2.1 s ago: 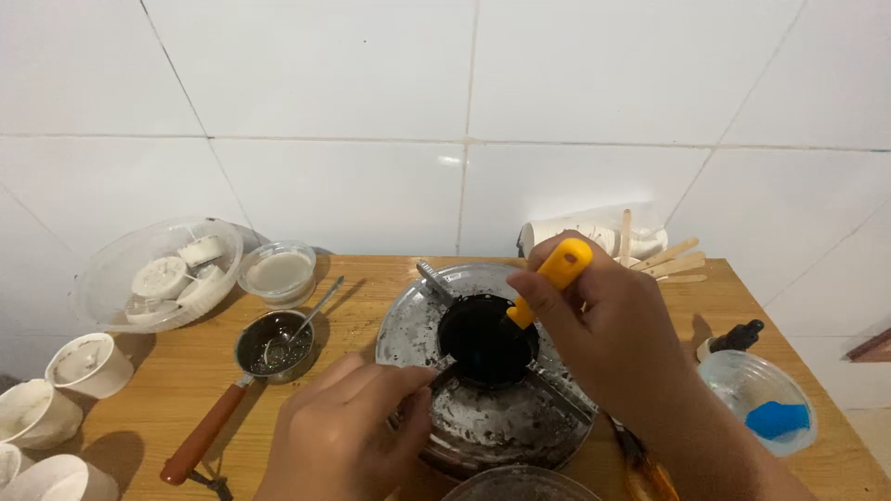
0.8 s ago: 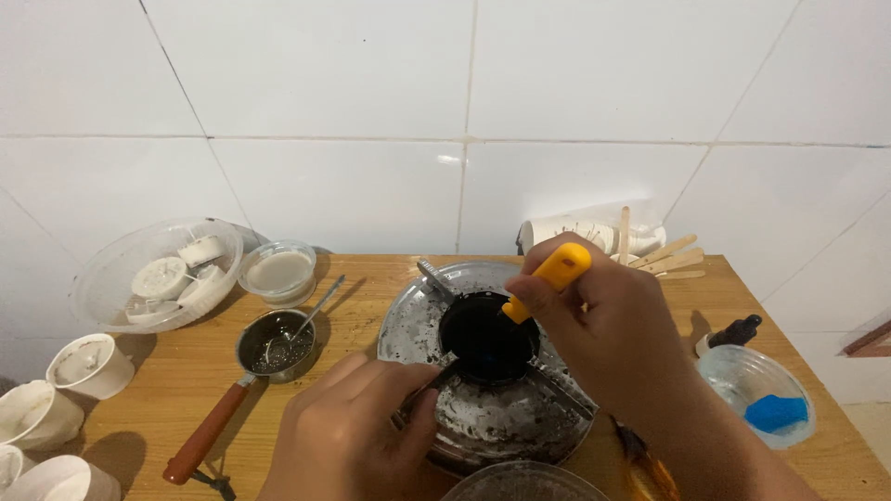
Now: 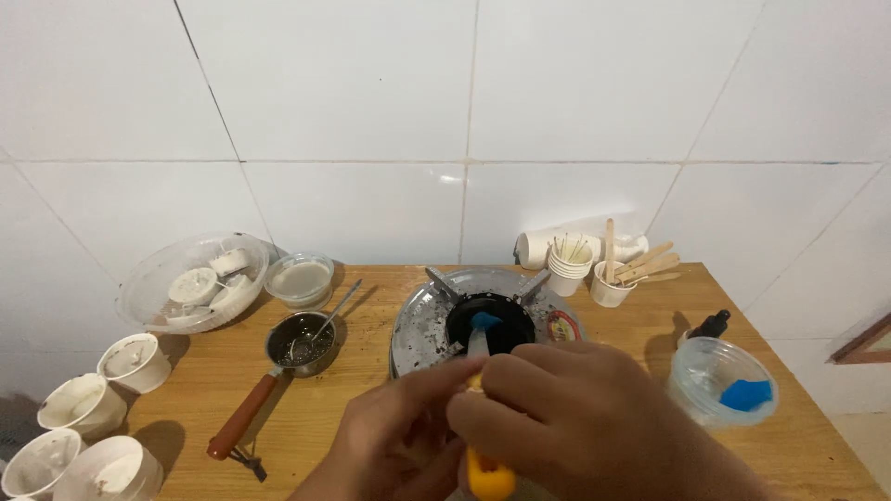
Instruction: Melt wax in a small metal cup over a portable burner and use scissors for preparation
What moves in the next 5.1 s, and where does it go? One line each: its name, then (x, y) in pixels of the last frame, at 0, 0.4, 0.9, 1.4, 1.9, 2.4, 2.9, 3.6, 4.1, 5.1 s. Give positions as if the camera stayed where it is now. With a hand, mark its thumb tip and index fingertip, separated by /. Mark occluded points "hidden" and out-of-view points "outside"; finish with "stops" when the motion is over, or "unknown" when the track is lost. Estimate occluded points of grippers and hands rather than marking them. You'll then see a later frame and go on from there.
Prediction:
yellow-handled knife: (479, 381) (455, 393) (413, 374) (400, 367) (403, 363) (415, 365) (412, 367) (403, 355) (410, 359) (406, 365)
white lighter: hidden outside outside outside outside (835, 500) (599, 294) (599, 318) (596, 338) (579, 344)
small blue fuel chunk: (483, 321) (496, 313) (480, 303) (490, 306) (487, 304) (495, 314) (492, 308) (489, 297) (501, 298) (504, 331)
left hand: (479, 434)/(485, 359) (483, 412)/(482, 385) (427, 387)/(433, 359) (396, 369)/(417, 354) (397, 372)/(417, 354) (411, 380)/(427, 357) (410, 382)/(425, 352) (389, 372)/(400, 345) (391, 386)/(402, 350) (388, 379)/(398, 353)
right hand: (476, 410)/(479, 423) (607, 348)/(540, 314) (626, 338)/(640, 368) (632, 387)/(628, 409) (697, 369)/(749, 412) outside (568, 287)/(575, 304) (584, 311)/(558, 314) (604, 306)/(593, 371) (597, 302)/(563, 330)

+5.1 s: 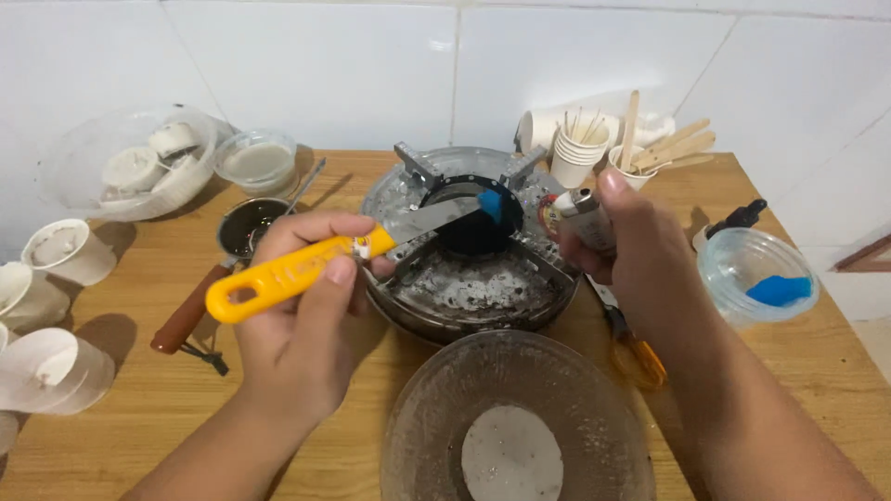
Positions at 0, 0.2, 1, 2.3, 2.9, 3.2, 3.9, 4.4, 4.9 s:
yellow-handled knife: (365, 245) (373, 246) (365, 245) (365, 232) (389, 232) (402, 237) (352, 222) (380, 237) (397, 248)
white lighter: (588, 221) (585, 219) (622, 204) (610, 187) (622, 212) (612, 220) (676, 225) (637, 284) (637, 284)
small blue fuel chunk: (491, 205) (498, 212) (496, 211) (546, 157) (572, 147) (582, 160) (487, 158) (486, 197) (479, 214)
left hand: (338, 260)/(357, 232) (344, 257)/(362, 230) (338, 255)/(352, 227) (313, 267)/(339, 221) (341, 270)/(365, 223) (359, 274)/(382, 229) (316, 244)/(332, 207) (363, 256)/(371, 221) (387, 269)/(388, 233)
right hand: (613, 179)/(566, 216) (606, 167)/(567, 198) (640, 150)/(605, 229) (623, 165)/(578, 194) (617, 162)/(621, 241) (605, 177)/(616, 247) (662, 229)/(688, 251) (658, 326)/(675, 325) (636, 373)/(657, 348)

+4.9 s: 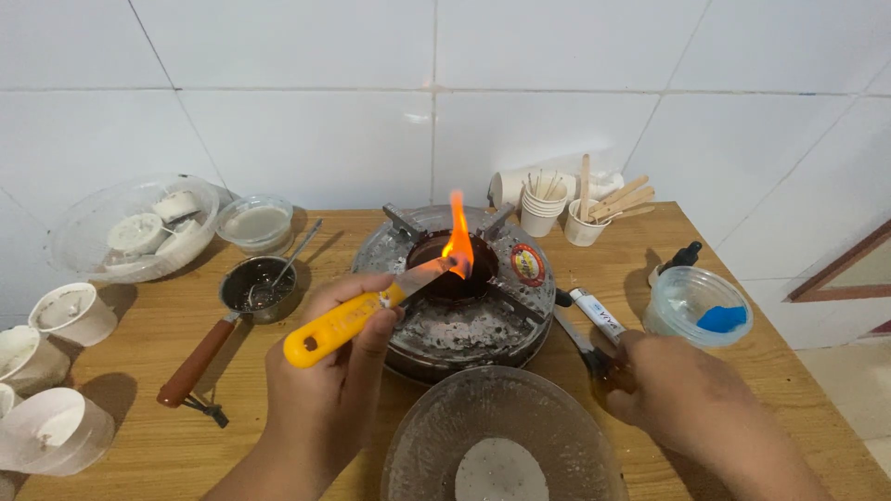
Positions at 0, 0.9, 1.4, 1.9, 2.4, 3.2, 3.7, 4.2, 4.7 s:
yellow-handled knife: (390, 295) (388, 307) (392, 310) (389, 309) (393, 319) (432, 337) (539, 229) (518, 244) (496, 252)
orange-handled scissors: (599, 363) (648, 311) (539, 302) (524, 303) (658, 313) (590, 363) stops
small blue fuel chunk: (458, 263) (442, 275) (433, 277) stops
left hand: (382, 313)/(381, 283) (396, 328)/(389, 296) (397, 328)/(394, 300) (397, 327)/(391, 298) (402, 354)/(390, 315) (439, 406)/(442, 341) (387, 353)/(380, 288) (376, 365)/(388, 304) (376, 367)/(394, 308)
right hand: (609, 400)/(625, 376) (675, 345)/(660, 296) (567, 344)/(550, 294) (546, 323)/(560, 312) (678, 342)/(675, 303) (411, 471)/(378, 423) (617, 211)/(611, 200) (573, 228)/(562, 215) (548, 242)/(530, 241)

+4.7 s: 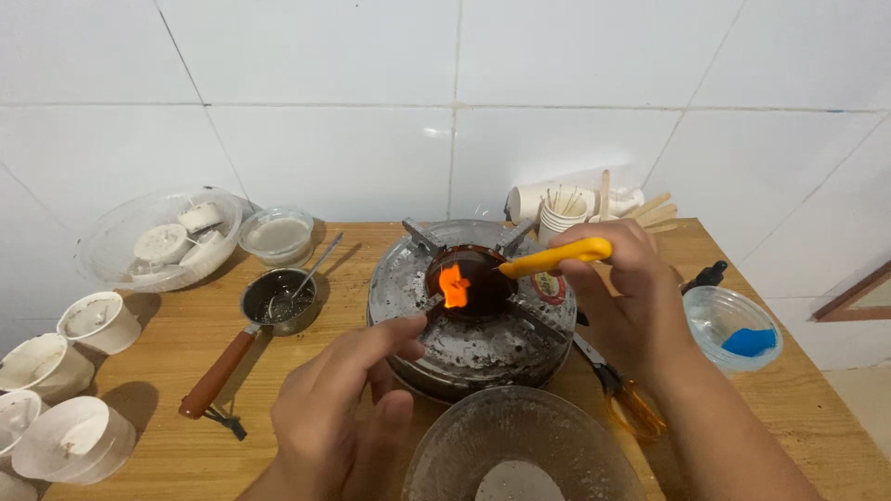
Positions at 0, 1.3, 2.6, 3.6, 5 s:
yellow-handled knife: (515, 267) (529, 276) (625, 256) (589, 290) (535, 293)
small blue fuel chunk: (455, 295) (482, 304) (469, 311) stops
left hand: (396, 386)/(413, 325) (402, 422)/(418, 344) (398, 439)/(422, 363) outside outside
right hand: (569, 258)/(549, 256) (563, 259)/(558, 261) (741, 233)/(730, 229) (657, 328)/(654, 306) (596, 298)/(592, 284)

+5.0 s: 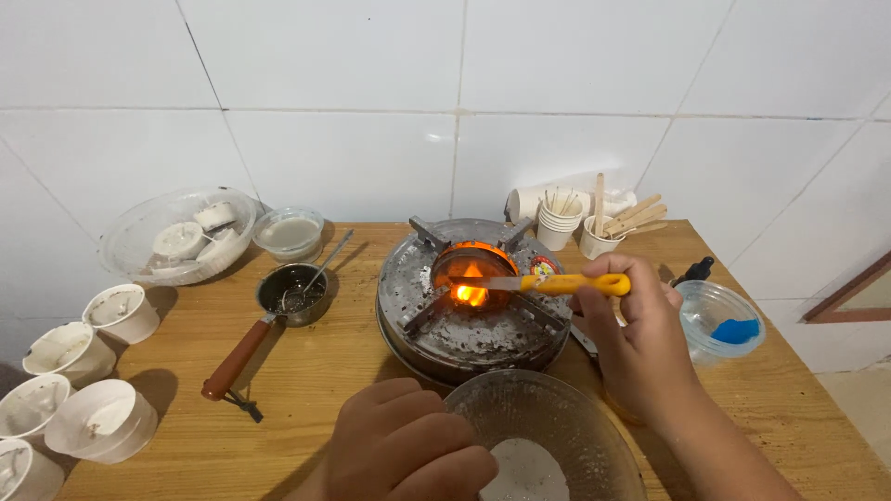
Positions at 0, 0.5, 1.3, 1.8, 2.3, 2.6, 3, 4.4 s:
yellow-handled knife: (533, 284) (543, 277) (542, 270) (542, 271) (547, 268) (554, 272) (558, 269) (559, 265)
left hand: (478, 463)/(480, 462) (476, 461)/(479, 464) (486, 457)/(477, 467) (481, 454)/(471, 467) (444, 418)/(447, 387) (432, 385)/(434, 360) (356, 277)/(374, 292) (336, 346)/(358, 343)
right hand: (589, 287)/(586, 276) (602, 268)/(601, 270) (605, 253)/(590, 246) (597, 262)/(592, 249) (610, 256)/(605, 246) (617, 258)/(612, 246) (624, 257)/(621, 246) (625, 264)/(628, 247)

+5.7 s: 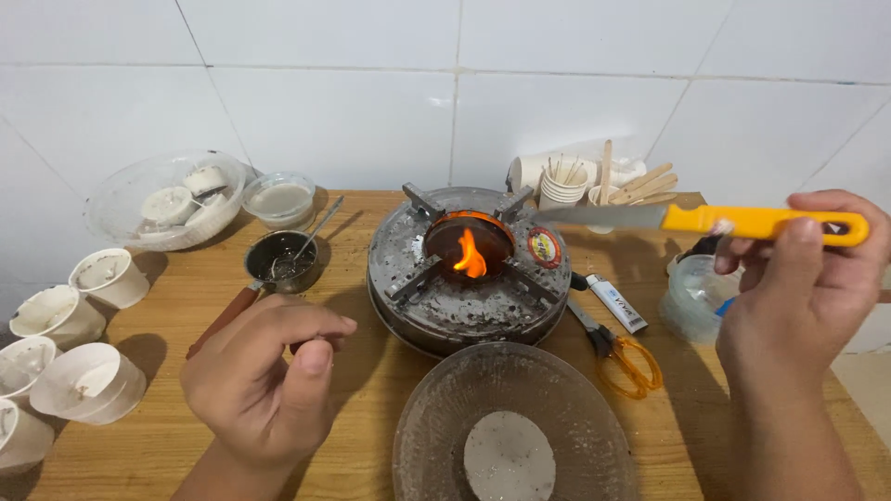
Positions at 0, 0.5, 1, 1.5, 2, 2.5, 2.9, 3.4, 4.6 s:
yellow-handled knife: (677, 218) (623, 245) (619, 251) (659, 253) (670, 264) (698, 254) (858, 310) (746, 337) (745, 348)
left hand: (316, 340)/(346, 328) (316, 340)/(347, 331) (315, 341)/(349, 332) (321, 340)/(353, 330) (320, 341)/(353, 331) (316, 337)/(345, 327) (322, 351)/(351, 338) (337, 322)/(362, 326) (235, 374)/(197, 332)
right hand: (809, 219)/(802, 207) (721, 211)/(702, 225) (686, 228)/(678, 234) (759, 218)/(751, 235) (770, 239)/(767, 251) (835, 228)/(817, 254) outside (750, 352)/(757, 349) (581, 296)/(573, 275)

